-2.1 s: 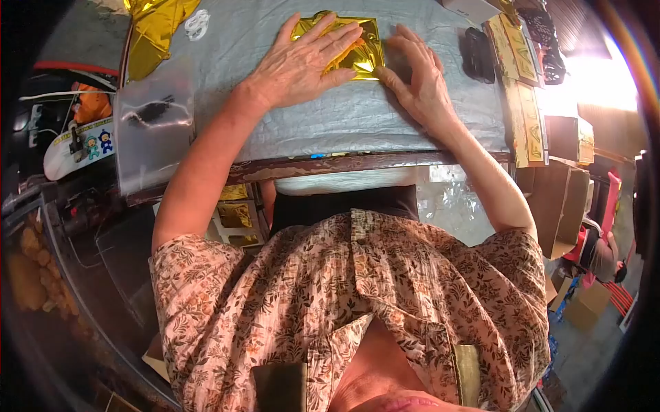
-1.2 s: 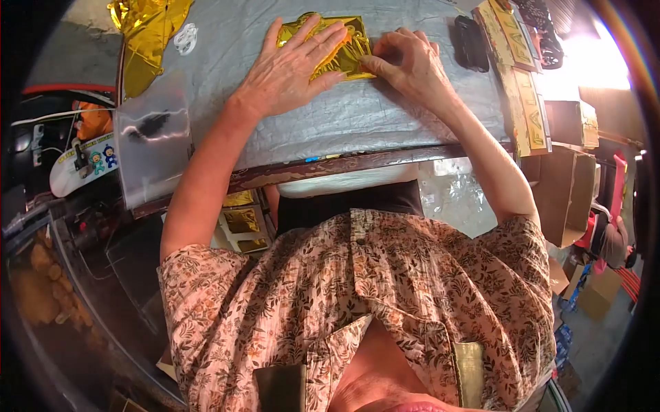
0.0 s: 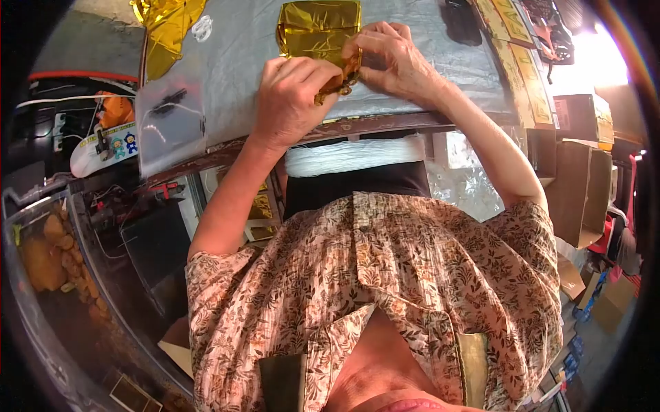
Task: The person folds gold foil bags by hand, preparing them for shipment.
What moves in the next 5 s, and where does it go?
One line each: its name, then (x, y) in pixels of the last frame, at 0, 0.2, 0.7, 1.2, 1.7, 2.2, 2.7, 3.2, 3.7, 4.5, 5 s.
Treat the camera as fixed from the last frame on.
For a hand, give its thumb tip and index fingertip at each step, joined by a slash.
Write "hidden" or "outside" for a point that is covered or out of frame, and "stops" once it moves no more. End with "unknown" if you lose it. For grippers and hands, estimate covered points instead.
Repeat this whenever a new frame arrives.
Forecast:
left hand: (333, 92)/(339, 65) (335, 88)/(337, 76) (325, 74)/(312, 72) (316, 65)/(305, 77) (316, 67)/(302, 81) (318, 69)/(303, 69) (324, 62)/(318, 69) (259, 56)/(261, 45) (274, 78)/(271, 75) (287, 62)/(283, 55) (282, 74)/(288, 68)
right hand: (364, 69)/(353, 54) (368, 64)/(358, 48) (360, 59)/(360, 52) (353, 52)/(361, 51) (356, 55)/(359, 47) (360, 60)/(353, 53) (359, 66)/(355, 56) (365, 56)/(363, 46) (367, 66)/(360, 55) stops

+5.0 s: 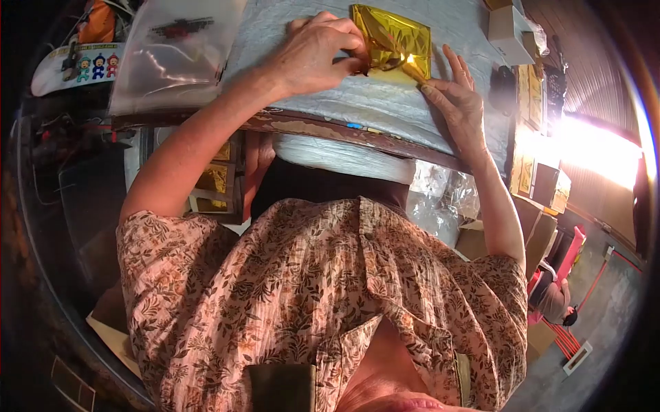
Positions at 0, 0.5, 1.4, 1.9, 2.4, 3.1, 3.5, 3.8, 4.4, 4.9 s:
left hand: (348, 58)/(355, 56) (364, 72)/(351, 59) (364, 62)/(338, 42) (364, 72)/(357, 58) (364, 71)/(362, 61) (362, 70)/(367, 57) (365, 70)/(373, 54) (361, 71)/(366, 52) (359, 24)/(369, 20) (368, 20)/(370, 20)

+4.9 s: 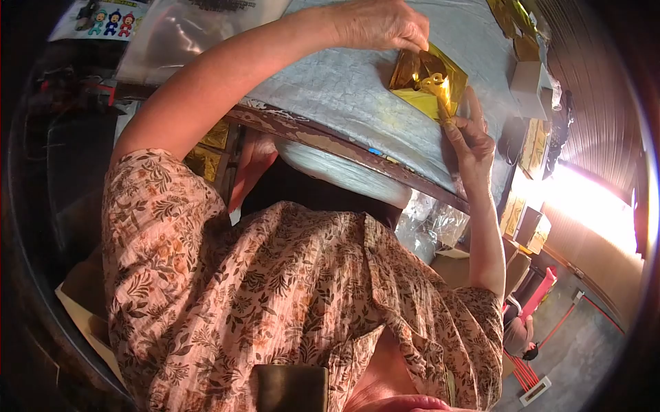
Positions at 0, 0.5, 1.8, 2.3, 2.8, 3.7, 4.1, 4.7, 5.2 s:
gold foil bag: (428, 81) (428, 81) (428, 80) (429, 80) (432, 82) (430, 87) (430, 90) (429, 91) (436, 93)
left hand: (417, 51)/(417, 50) (409, 52)/(419, 49) (403, 62)/(404, 51) (394, 69)/(399, 65) (415, 100)/(402, 65) (413, 92)/(443, 78) (414, 95)/(434, 84) (414, 95)/(432, 85) (416, 98)/(442, 78)

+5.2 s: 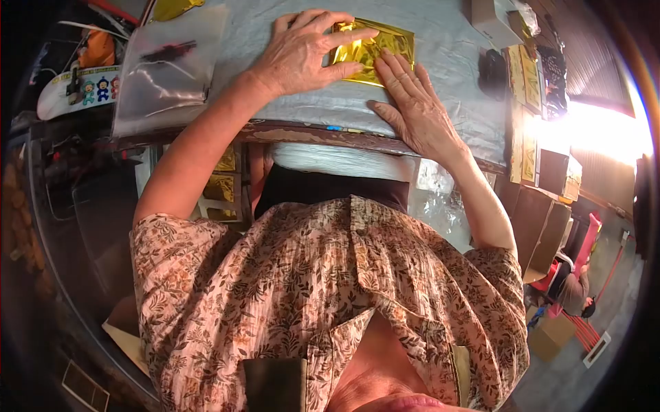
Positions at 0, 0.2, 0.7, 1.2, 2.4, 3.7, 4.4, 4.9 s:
gold foil bag: (372, 53) (369, 50) (367, 50) (372, 55) (393, 57) (391, 86) (368, 66) (380, 73)
left hand: (355, 65)/(372, 36) (357, 47)/(361, 3) (356, 37)/outside (342, 40)/(365, 23) (377, 72)/(365, 62) (369, 89)/(377, 67) (344, 47)/(366, 26) (351, 52)/(388, 42)
right hand: (375, 106)/(381, 59) (375, 104)/(379, 58) (376, 103)/(379, 58) (379, 101)/(381, 58) (395, 79)/(392, 60) (401, 92)/(400, 67) (392, 56)/(383, 40) (419, 78)/(437, 39)

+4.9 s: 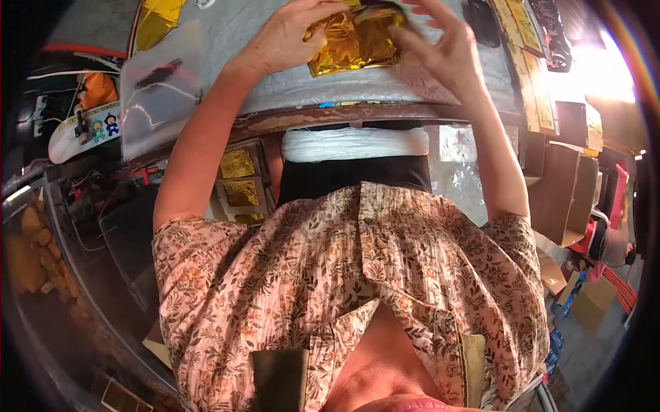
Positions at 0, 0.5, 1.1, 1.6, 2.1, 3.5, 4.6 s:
gold foil bag: (356, 39) (375, 42) (357, 39) (359, 36) (364, 29) (373, 32) (379, 27)
left hand: (322, 28)/(352, 7) (328, 31)/(344, 8) (340, 79)/(322, 54) (340, 53)/(333, 48) (348, 43)/(368, 32) (350, 40)/(365, 33) (342, 58)/(338, 43)
right hand: (395, 33)/outside (399, 70)/(387, 40) (363, 63)/(363, 54) (373, 65)/(368, 52) (366, 60)/(367, 55) (377, 64)/(373, 54) (440, 29)/(434, 5)

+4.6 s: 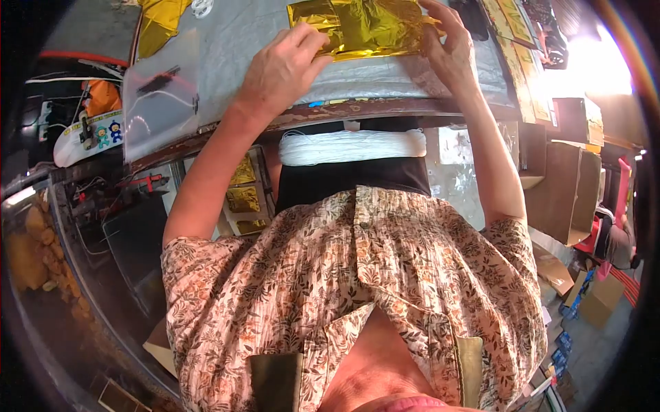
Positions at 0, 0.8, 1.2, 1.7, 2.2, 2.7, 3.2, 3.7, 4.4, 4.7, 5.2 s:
gold foil bag: (363, 27) (326, 17) (310, 18) (303, 13) (299, 18) (295, 19) (302, 15) (311, 16) (309, 6) (315, 5) (307, 4)
left hand: (329, 58)/(324, 44) (276, 31)/(273, 26) (253, 60)/(250, 55) (282, 40)/(274, 13) (257, 43)/(269, 18) (256, 15)/(258, 13) (272, 19)/outside (284, 2)/outside outside (248, 16)/(239, 4) (240, 15)/(242, 3)
right hand: (424, 25)/(417, 2) (440, 13)/(442, 12) (428, 9)/outside (338, 15)/(319, 0) (335, 14)/(322, 1) (333, 15)/outside (333, 8)/outside (332, 6)/outside outside outside (315, 19)/outside

